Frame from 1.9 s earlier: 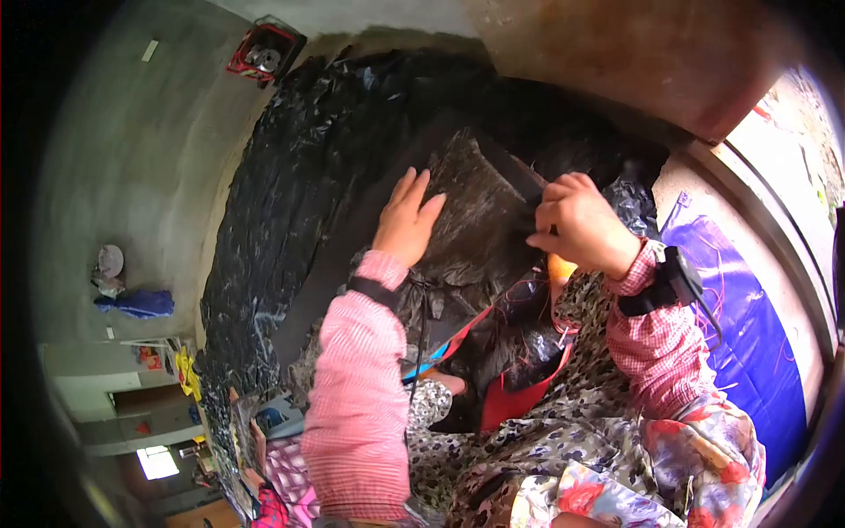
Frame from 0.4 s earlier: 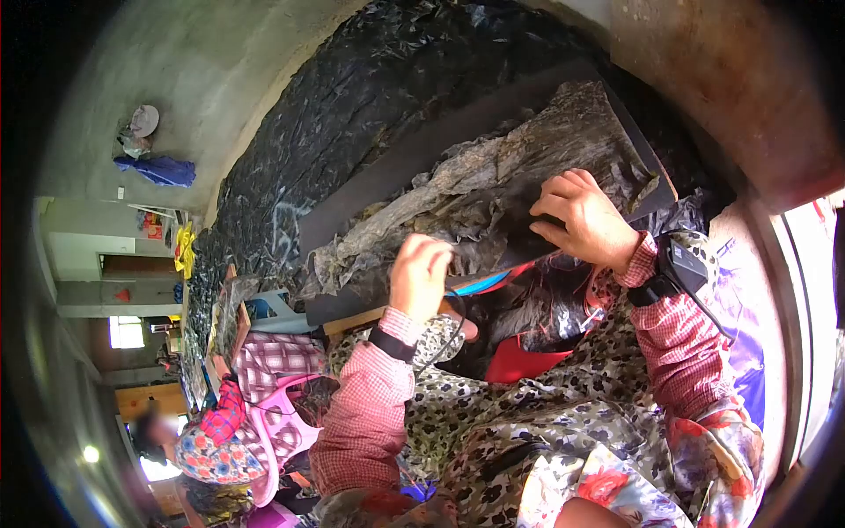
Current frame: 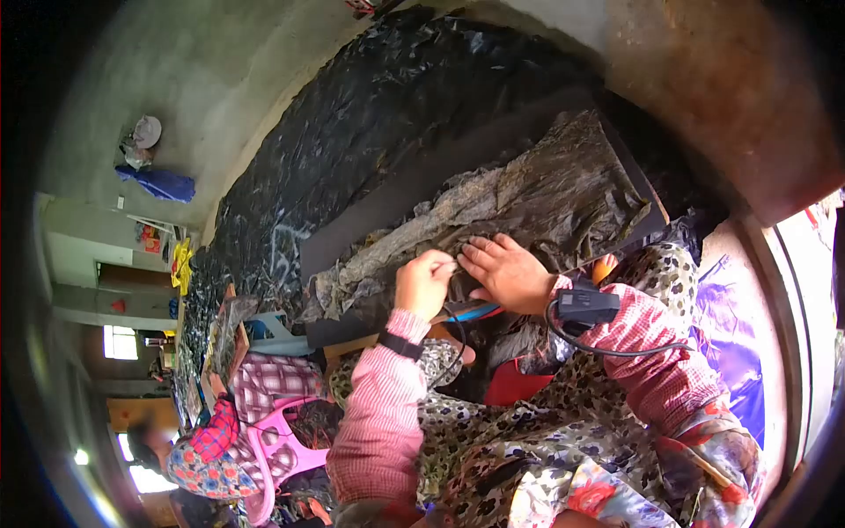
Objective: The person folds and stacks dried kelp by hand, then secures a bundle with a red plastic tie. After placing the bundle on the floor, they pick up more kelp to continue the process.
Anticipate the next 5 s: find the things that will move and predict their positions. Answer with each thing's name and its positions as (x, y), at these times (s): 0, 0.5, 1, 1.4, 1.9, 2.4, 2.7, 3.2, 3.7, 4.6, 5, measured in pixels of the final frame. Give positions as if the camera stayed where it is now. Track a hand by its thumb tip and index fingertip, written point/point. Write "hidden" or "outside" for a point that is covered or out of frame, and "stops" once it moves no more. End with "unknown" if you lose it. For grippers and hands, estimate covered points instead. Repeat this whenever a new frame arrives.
dried kelp sheet: (488, 218) (485, 218) (443, 241) (429, 261) (434, 258) (445, 254) (434, 254) (482, 228) (488, 232) (457, 242) (464, 237)
left hand: (443, 263)/(446, 256) (469, 256)/(470, 230) (390, 283)/(391, 274) (370, 281)/(350, 265) (321, 308)/(313, 312) (333, 301)/(336, 308) (308, 290)/(303, 296) (418, 275)/(418, 245) (421, 278)/(422, 245) (358, 328)/(351, 313) (415, 289)/(402, 256)
right hand: (474, 293)/(461, 257) (477, 281)/(474, 262) (462, 255)/(455, 215) (463, 254)/(453, 216) (463, 254)/(451, 216) (463, 254)/(451, 216) (463, 254)/(452, 216) (466, 254)/(456, 217) (486, 227)/(468, 204) (475, 264)/(452, 255) (482, 242)/(465, 231)

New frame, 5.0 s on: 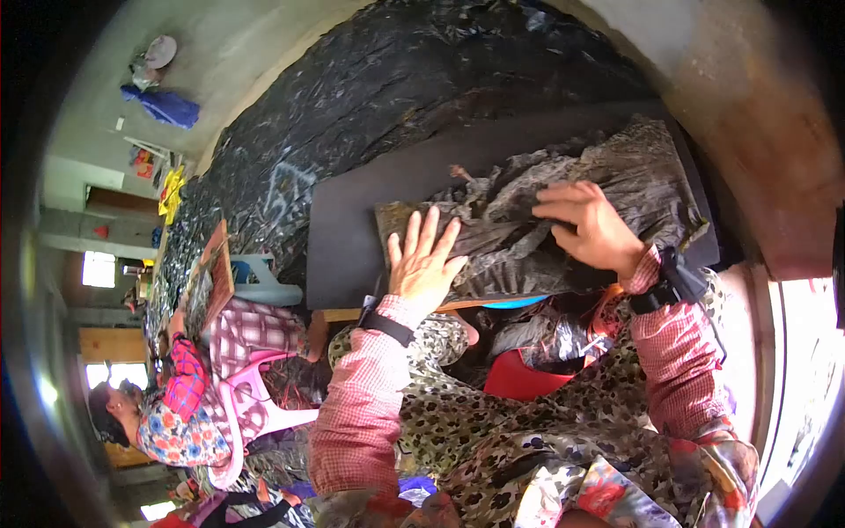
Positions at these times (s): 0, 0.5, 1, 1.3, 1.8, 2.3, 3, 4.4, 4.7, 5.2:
dried kelp sheet: (535, 218) (549, 215) (550, 210) (551, 211) (554, 209) (557, 206) (566, 204) (564, 209) (574, 203) (578, 204)
left hand: (460, 261)/(453, 221) (460, 261)/(452, 223) (487, 217)/(470, 177) (495, 229)/(507, 205) (494, 228)/(500, 197) (488, 227)/(496, 208) (505, 249)/(504, 206) (423, 239)/(401, 230) (430, 230)/(427, 231) (415, 230)/(387, 198)
right hand: (560, 228)/(543, 211) (555, 218)/(557, 215) (554, 219)/(555, 214) (549, 223)/(545, 207) (532, 230)/(536, 198) (525, 234)/(522, 219) (553, 210)/(546, 196) (511, 244)/(524, 192) (512, 244)/(526, 190) (519, 249)/(521, 206)

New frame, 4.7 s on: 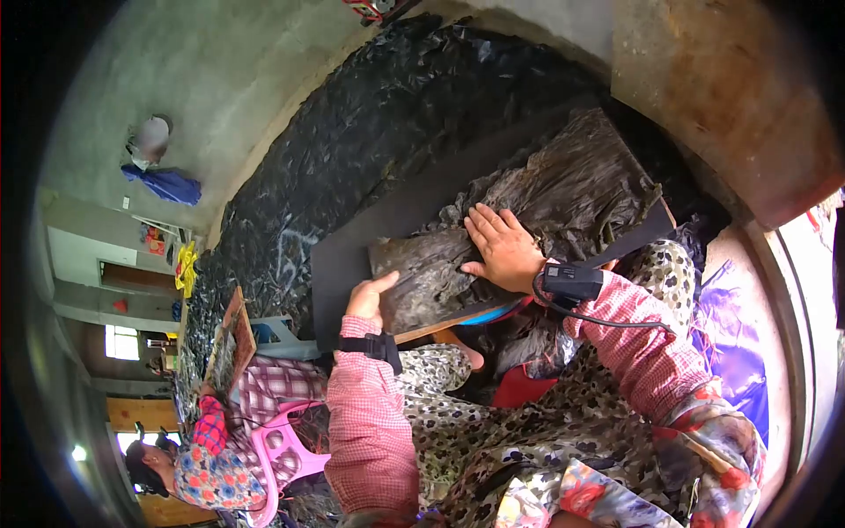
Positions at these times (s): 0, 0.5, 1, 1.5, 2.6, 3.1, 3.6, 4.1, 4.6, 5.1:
dried kelp sheet: (515, 218) (521, 217) (510, 223) (496, 230) (510, 228) (509, 228) (511, 222) stops
left hand: (394, 269)/(395, 270) (387, 271)/(360, 249) (413, 275)/(406, 255) (406, 282)/(399, 263) (436, 264)/(421, 237) (375, 250)/(372, 241) (389, 237)/(390, 235) (403, 244)/(396, 240) (398, 240)/(400, 239) (387, 241)/(379, 227)
right hand: (464, 266)/(468, 218) (461, 270)/(460, 233) (486, 244)/(469, 222) (471, 228)/(457, 222) (499, 231)/(485, 218) unknown

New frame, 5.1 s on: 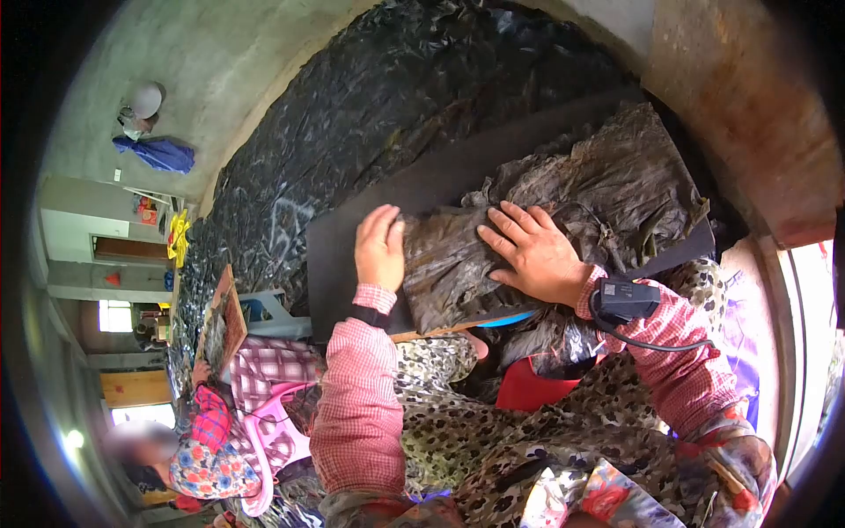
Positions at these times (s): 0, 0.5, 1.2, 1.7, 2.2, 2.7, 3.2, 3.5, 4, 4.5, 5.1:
dried kelp sheet: (552, 218) (539, 227) (568, 216) (656, 191) (613, 182) (581, 204) (545, 212) (545, 216) (511, 231) (518, 217) (526, 214)
left hand: (402, 226)/(392, 210) (404, 262)/(386, 246) (415, 234)/(409, 236) (678, 131)/(665, 130) (528, 170)/(507, 177) (505, 179)/(494, 190) (528, 222)/(511, 179) (516, 222)/(497, 185) (437, 208)/(424, 196) (574, 282)/(571, 248) (556, 262)/(552, 242)
right hand: (497, 274)/(483, 228) (497, 272)/(484, 227) (503, 254)/(503, 210) (683, 135)/(663, 137) (677, 154)/(679, 134) (646, 184)/(659, 177) (611, 212)/(620, 206) (596, 209)/(596, 174) (579, 255)/(589, 233) (604, 206)/(595, 193) (580, 234)/(577, 223)

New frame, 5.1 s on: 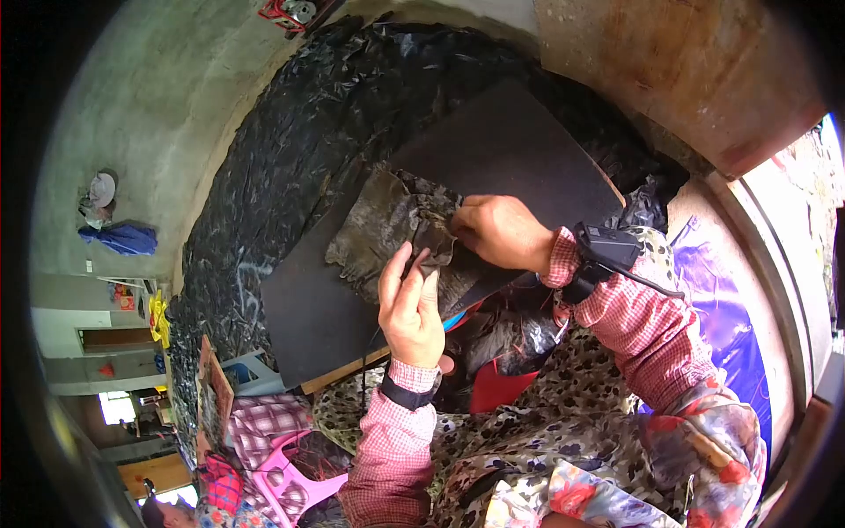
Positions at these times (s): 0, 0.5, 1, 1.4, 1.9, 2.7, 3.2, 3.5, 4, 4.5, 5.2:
dried kelp sheet: (400, 238) (399, 240) (396, 257) (396, 256) (407, 253) (402, 257) (397, 266) (396, 264) (392, 261) (391, 252) (399, 272)
left hand: (432, 274)/(425, 257) (487, 282)/(495, 249) (416, 366)/(412, 353) (437, 323)/(433, 328) (412, 221)/(388, 196) (418, 322)/(398, 315) (449, 332)/(435, 302) (445, 328)/(420, 294) (428, 335)/(423, 302) (438, 303)/(421, 275) (432, 313)/(400, 281)
right hand: (465, 238)/(460, 229) (490, 207)/(479, 193) (444, 277)/(420, 243) (447, 271)/(426, 240) (444, 274)/(423, 240) (440, 284)/(424, 246) (457, 236)/(457, 224) (463, 292)/(459, 274) (474, 309)/(473, 290) (455, 296)/(447, 278) (407, 236)/(397, 197)

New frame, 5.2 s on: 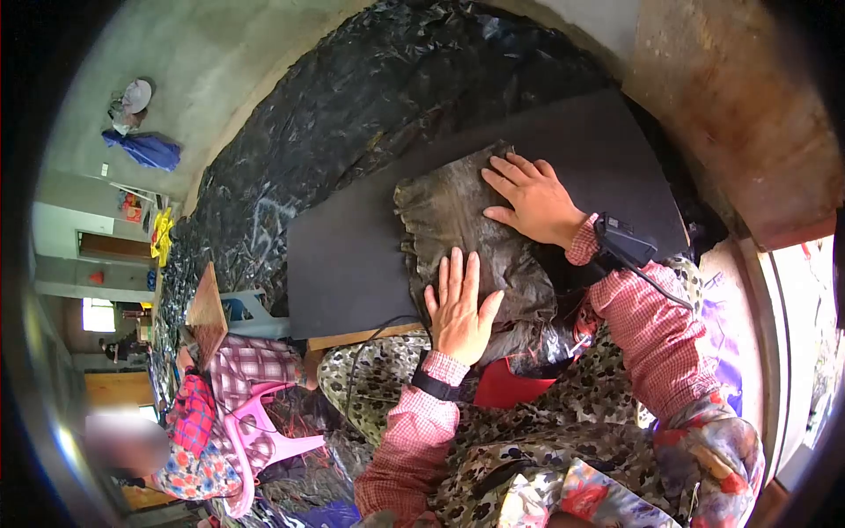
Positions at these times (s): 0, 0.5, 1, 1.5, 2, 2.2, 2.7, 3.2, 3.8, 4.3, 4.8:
dried kelp sheet: (471, 244) (467, 235) (467, 225) (466, 223) (465, 217) (466, 219) (466, 219) (469, 222) (471, 224) (470, 235) (470, 235)
left hand: (494, 294)/(469, 254) (443, 329)/(426, 304) (459, 310)/(464, 277) (435, 312)/(433, 286) (459, 311)/(464, 294) (462, 315)/(466, 300) (467, 309)/(478, 283) (498, 288)/(495, 259) (465, 298)/(453, 270) (386, 418)/(385, 416) (447, 382)/(444, 377)
right hand: (489, 212)/(487, 171) (512, 314)/(482, 274) (511, 303)/(485, 275) (509, 297)/(486, 273) (502, 284)/(483, 261) (508, 288)/(485, 269) (522, 299)/(496, 277) (472, 235)/(462, 204) (457, 212)/(450, 186) (517, 367)/(518, 358) (551, 309)/(556, 319)

